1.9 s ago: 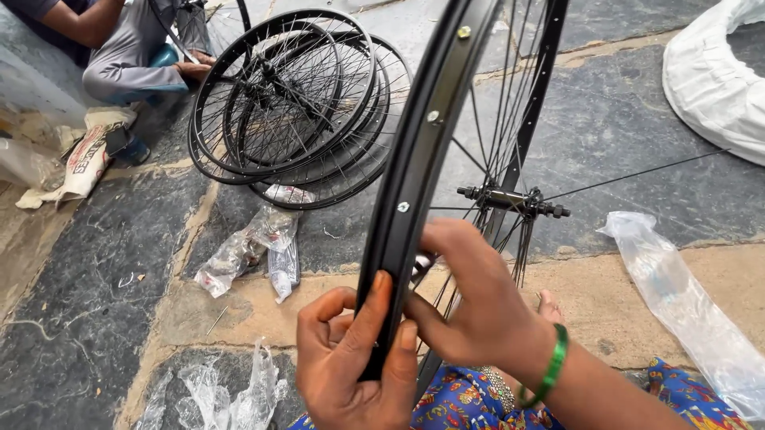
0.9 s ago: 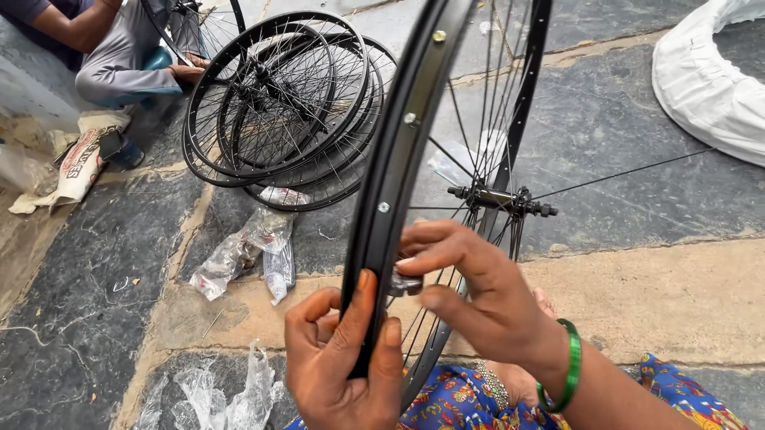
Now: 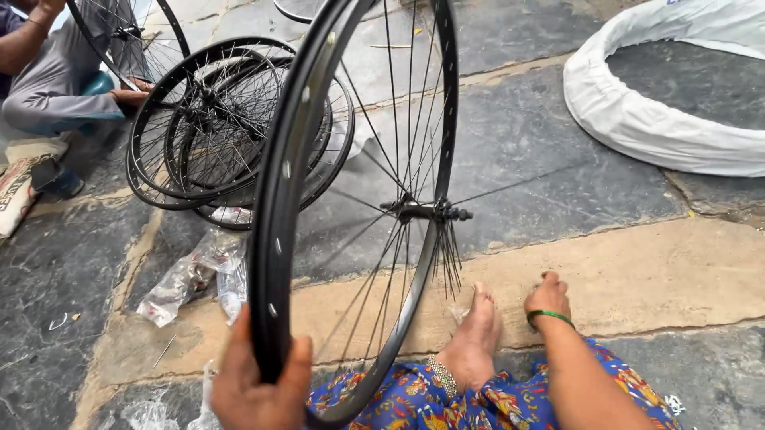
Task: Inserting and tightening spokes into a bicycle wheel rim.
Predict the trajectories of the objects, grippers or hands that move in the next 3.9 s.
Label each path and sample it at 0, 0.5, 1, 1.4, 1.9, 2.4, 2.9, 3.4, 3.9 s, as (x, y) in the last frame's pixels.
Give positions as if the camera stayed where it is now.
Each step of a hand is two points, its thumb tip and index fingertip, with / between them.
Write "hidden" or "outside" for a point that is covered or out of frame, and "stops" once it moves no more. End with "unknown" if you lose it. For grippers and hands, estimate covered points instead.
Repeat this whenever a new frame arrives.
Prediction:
round metal spoke wrench: (512, 246) (534, 281) (551, 310) stops
thin black spoke: (514, 185) (514, 185) (366, 217) (366, 228) (349, 230) (355, 224) (350, 221) (336, 214) (363, 223)
left hand: (303, 342)/(256, 302) (282, 229)/(218, 175) (338, 237)/(336, 201) (335, 230)/(330, 214) (335, 225)/(325, 214) (334, 219)/(324, 210) (327, 210)/(316, 199) (323, 198)/(310, 185) (317, 273)/(311, 202)
right hand: (534, 289)/(548, 273) (524, 210)/(541, 190) (385, 235)/(371, 212) (363, 243)/(366, 209) (402, 265)/(410, 252) (426, 230)/(429, 224) (422, 265)/(435, 253) (386, 315)/(378, 320) (394, 224)/(390, 217)

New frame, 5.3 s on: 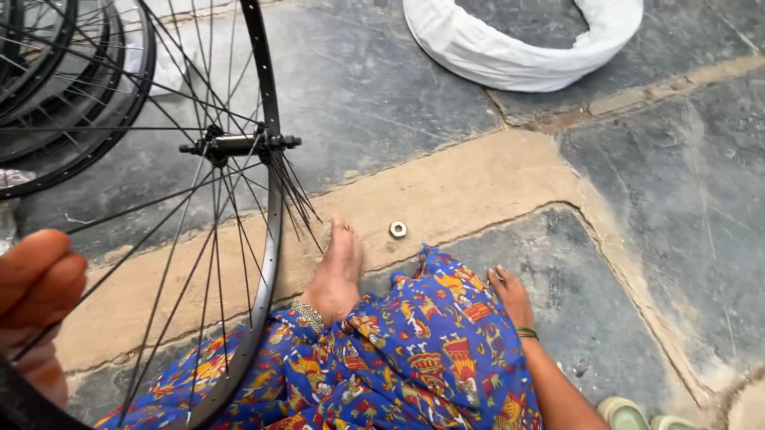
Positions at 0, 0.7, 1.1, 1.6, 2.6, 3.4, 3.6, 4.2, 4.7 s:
black bicycle wheel, partly laced: (179, 161) (125, 191) (37, 229) outside outside outside outside (12, 188) (53, 157)
thin black spoke: (132, 209) (146, 226) hidden hidden hidden hidden hidden hidden hidden
small silver spoke nipple: hidden hidden (410, 204) outside hidden hidden hidden hidden hidden
left hand: (11, 307)/(41, 269) outside/(18, 269) (29, 358)/(53, 285) outside/(20, 295) (31, 384)/(66, 358) (73, 363)/(86, 351) (2, 388)/outside outside (42, 325)/outside
right hand: (489, 293)/(490, 269) (490, 270)/(495, 270) (431, 221)/(419, 205) outside outside outside outside (47, 312)/(3, 306) (70, 302)/(68, 284)

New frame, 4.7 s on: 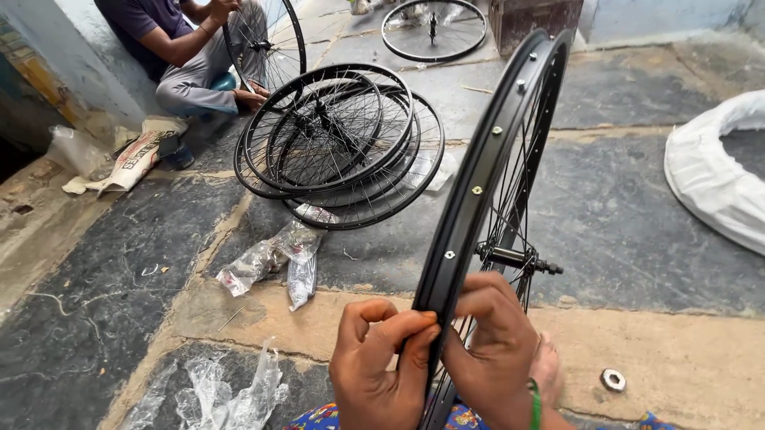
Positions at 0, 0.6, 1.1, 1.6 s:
black bicycle wheel, partly laced: (484, 239) (493, 247) (508, 244) (508, 242)
right hand: (440, 321)/(453, 312) (443, 323)/(453, 323) (453, 325)/(443, 296) (453, 335)/(449, 302)

